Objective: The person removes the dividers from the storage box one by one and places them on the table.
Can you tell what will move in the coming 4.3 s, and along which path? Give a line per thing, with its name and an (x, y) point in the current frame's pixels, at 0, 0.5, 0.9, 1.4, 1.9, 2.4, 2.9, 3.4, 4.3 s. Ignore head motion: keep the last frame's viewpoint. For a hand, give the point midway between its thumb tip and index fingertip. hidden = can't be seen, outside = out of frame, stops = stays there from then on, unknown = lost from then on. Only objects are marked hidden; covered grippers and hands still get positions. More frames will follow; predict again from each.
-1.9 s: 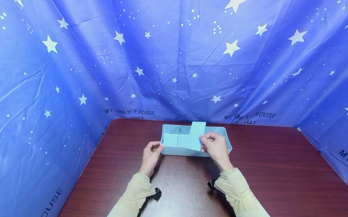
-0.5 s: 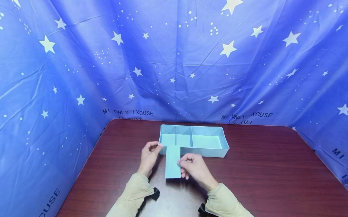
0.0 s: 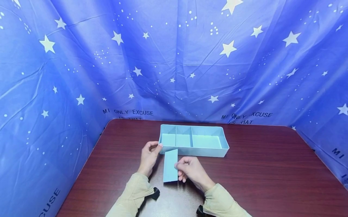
right hand: (180, 168) (179, 170) (178, 171) (177, 173) (177, 174) (178, 174) stops

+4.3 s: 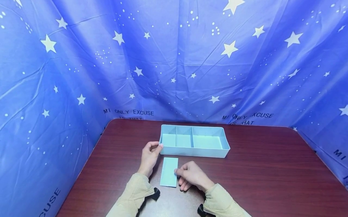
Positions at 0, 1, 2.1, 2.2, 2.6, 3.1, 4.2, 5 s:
right hand: (180, 177) (181, 177) (184, 160) (186, 157) (191, 147) (195, 137) (198, 135) (197, 140)

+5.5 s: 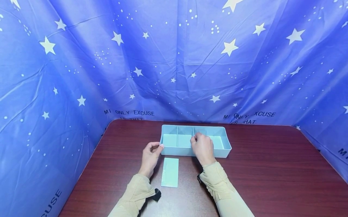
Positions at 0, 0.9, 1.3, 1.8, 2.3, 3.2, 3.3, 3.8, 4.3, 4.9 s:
right hand: (199, 140) (199, 140) (198, 139) (198, 138) (199, 137) (200, 136) (200, 136) (201, 135) (202, 134) (203, 132)

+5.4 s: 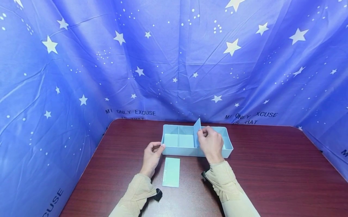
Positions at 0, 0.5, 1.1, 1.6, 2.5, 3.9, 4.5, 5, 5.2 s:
light blue plastic divider: (197, 133) (198, 133) (197, 133) (191, 139) (191, 157) (193, 170) (192, 172) stops
right hand: (205, 132) (207, 134) (206, 133) (202, 139) (202, 157) (203, 172) (202, 174) stops

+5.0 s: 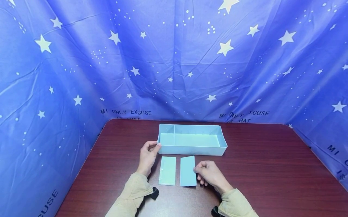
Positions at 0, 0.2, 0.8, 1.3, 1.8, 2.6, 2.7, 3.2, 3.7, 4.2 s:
right hand: (199, 172) (200, 172) (200, 173) (200, 174) (200, 173) (200, 174) (200, 174) (200, 174) (198, 172) (195, 164)

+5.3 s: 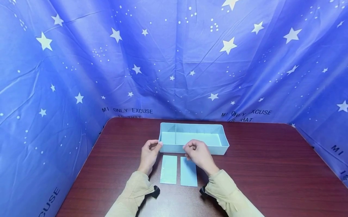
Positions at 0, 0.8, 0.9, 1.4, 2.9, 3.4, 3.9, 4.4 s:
right hand: (189, 149) (185, 139) (184, 137) (181, 133) (178, 137) (179, 139) stops

